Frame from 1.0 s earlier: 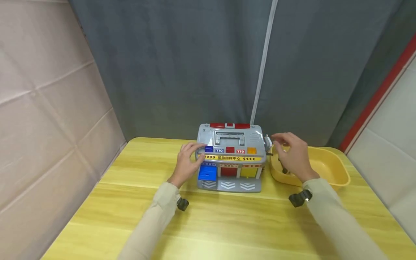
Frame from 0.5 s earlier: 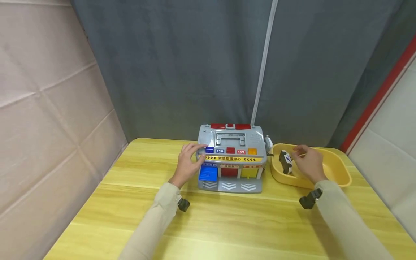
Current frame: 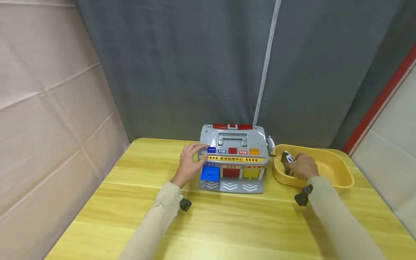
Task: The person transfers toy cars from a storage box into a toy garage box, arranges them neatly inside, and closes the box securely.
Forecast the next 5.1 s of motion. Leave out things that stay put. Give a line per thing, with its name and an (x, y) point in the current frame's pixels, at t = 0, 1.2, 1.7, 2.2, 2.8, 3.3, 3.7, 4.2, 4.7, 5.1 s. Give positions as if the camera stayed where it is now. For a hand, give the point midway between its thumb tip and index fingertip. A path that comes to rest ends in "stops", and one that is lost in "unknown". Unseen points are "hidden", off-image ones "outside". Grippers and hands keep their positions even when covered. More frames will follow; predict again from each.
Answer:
white toy police car: (287, 162) (289, 159) (285, 155) (284, 158) (287, 158) (293, 156) (295, 164) (293, 174) (278, 184) (263, 188)
right hand: (291, 167) (297, 160) (292, 158) (290, 162) (292, 163) (297, 161) (301, 169) (299, 180) (283, 192) (269, 195)

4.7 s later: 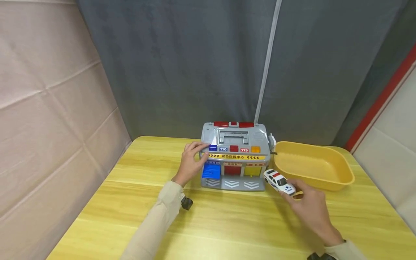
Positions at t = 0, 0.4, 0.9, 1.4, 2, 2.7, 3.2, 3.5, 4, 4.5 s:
white toy police car: (280, 182) (264, 186) (245, 186) (229, 184) (222, 183) (210, 181) hidden hidden hidden hidden
right hand: (285, 189) (270, 192) (249, 193) (232, 191) (220, 185) (213, 183) (210, 187) (205, 191) (213, 197) unknown

